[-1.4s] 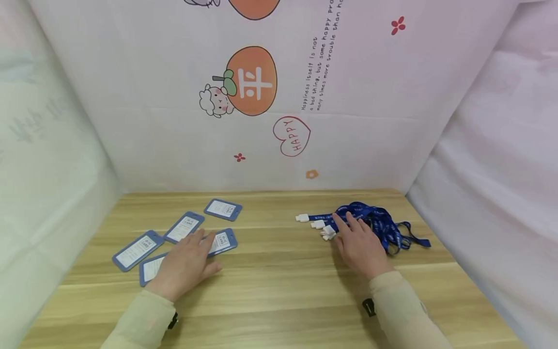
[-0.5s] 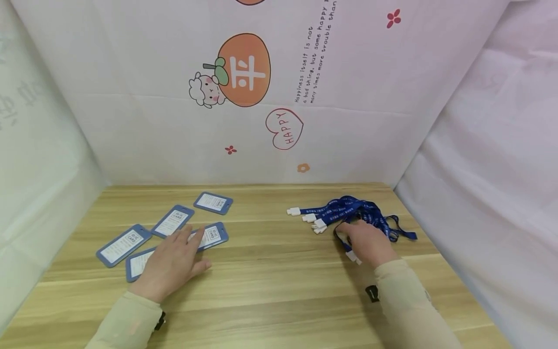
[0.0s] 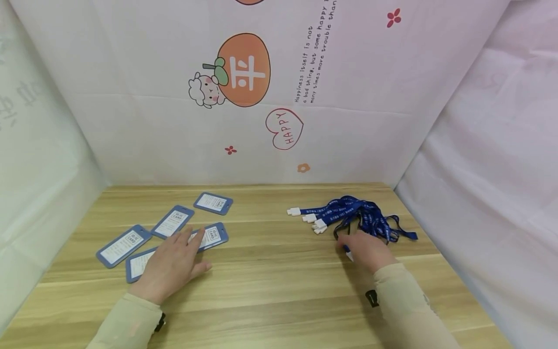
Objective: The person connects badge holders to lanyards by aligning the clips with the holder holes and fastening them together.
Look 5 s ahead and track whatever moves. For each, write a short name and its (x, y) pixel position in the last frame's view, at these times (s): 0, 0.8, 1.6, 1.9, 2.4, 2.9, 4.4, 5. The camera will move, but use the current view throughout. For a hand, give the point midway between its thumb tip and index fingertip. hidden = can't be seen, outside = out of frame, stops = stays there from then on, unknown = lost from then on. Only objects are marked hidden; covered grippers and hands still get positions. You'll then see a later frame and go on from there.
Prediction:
blue lanyard with white clip: (364, 225) (363, 227) (356, 226) (355, 226) (354, 226) (353, 230) (345, 244) (344, 246)
right hand: (350, 249) (343, 254) (332, 260) (329, 261) (328, 264) (327, 269) (300, 270) (295, 273)

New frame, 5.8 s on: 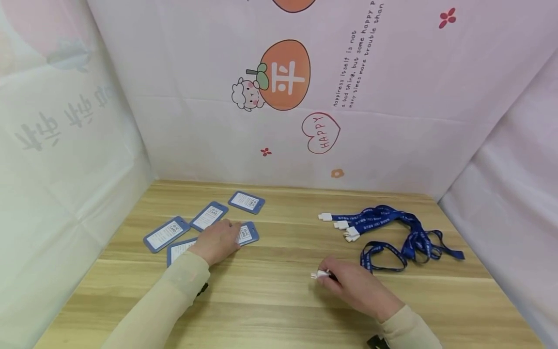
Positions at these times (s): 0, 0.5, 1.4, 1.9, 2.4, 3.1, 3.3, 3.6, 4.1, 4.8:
blue ID badge holder: (241, 235) (240, 235) (240, 236) (240, 237) (239, 240) (242, 245) (245, 247) (250, 252) (257, 259) (262, 263)
blue lanyard with white clip: (378, 256) (379, 256) (378, 257) (378, 258) (378, 258) (377, 258) (377, 259) (377, 259) (374, 262) (368, 263)
left hand: (245, 236) (243, 234) (243, 241) (243, 237) (241, 235) (252, 242) (254, 246) (259, 251) (266, 258) (272, 262)
right hand: (324, 280) (324, 280) (321, 282) (320, 282) (319, 283) (316, 280) (315, 279) (313, 276) (308, 272) (304, 267)

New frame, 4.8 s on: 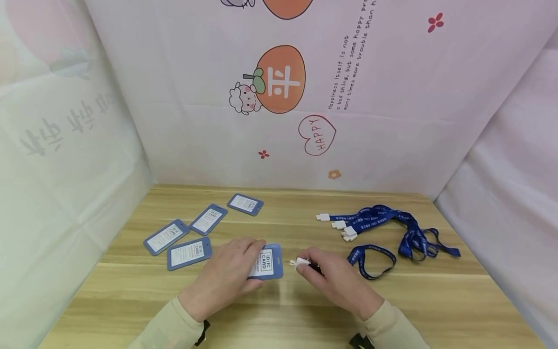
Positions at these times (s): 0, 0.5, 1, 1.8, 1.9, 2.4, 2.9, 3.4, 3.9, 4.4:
blue ID badge holder: (261, 262) (265, 265) (267, 266) (267, 267) (267, 267) (269, 269) stops
left hand: (270, 261) (274, 264) (275, 266) (276, 268) (276, 268) (278, 269) stops

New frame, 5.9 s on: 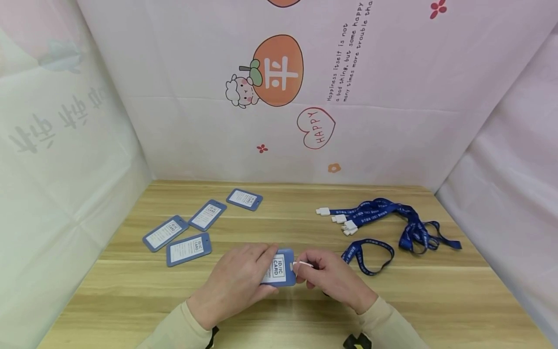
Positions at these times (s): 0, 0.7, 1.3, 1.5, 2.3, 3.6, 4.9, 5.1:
blue ID badge holder: (274, 268) (274, 269) (274, 270) (274, 271) (274, 275) (270, 277) (257, 276) (254, 276)
blue lanyard with white clip: (359, 255) (358, 255) (358, 256) (358, 256) (358, 257) (355, 258) (349, 260) (348, 260)
left hand: (284, 266) (285, 267) (284, 271) (284, 271) (285, 274) (283, 274) (270, 277) (267, 278)
right hand: (300, 271) (299, 271) (299, 273) (299, 273) (299, 278) (294, 282) (301, 280) (307, 281)

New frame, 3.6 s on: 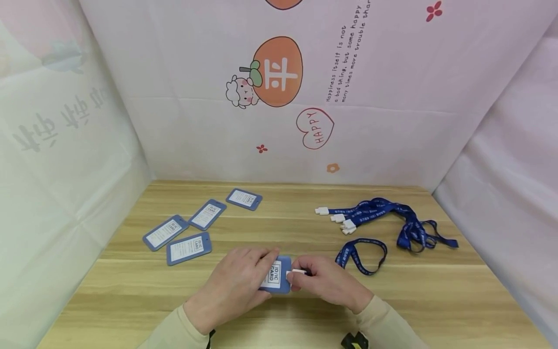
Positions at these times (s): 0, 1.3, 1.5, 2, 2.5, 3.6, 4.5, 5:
blue ID badge holder: (270, 274) (257, 274) (255, 274) (249, 275) (243, 275) (230, 276) (219, 277) (214, 280)
blue lanyard with white clip: (354, 255) (348, 257) (347, 257) (339, 266) (326, 274) (339, 273) (345, 275) (345, 279)
left hand: (283, 272) (270, 275) (267, 275) (261, 275) (255, 276) (243, 276) (230, 278) (226, 281)
right hand: (294, 279) (301, 277) (306, 278) (317, 278) (330, 276) (353, 277) (376, 278) (385, 281)

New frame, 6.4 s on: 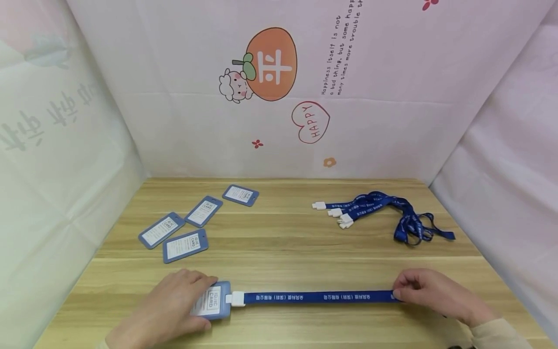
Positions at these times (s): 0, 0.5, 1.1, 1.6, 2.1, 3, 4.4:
blue ID badge holder: (208, 301) (208, 313) (208, 319) stops
blue lanyard with white clip: (345, 297) (347, 307) (347, 314) stops
left hand: (221, 302) (221, 315) (218, 322) stops
right hand: (400, 292) (404, 302) (404, 309) (403, 309) (403, 309) (419, 308) (415, 302)

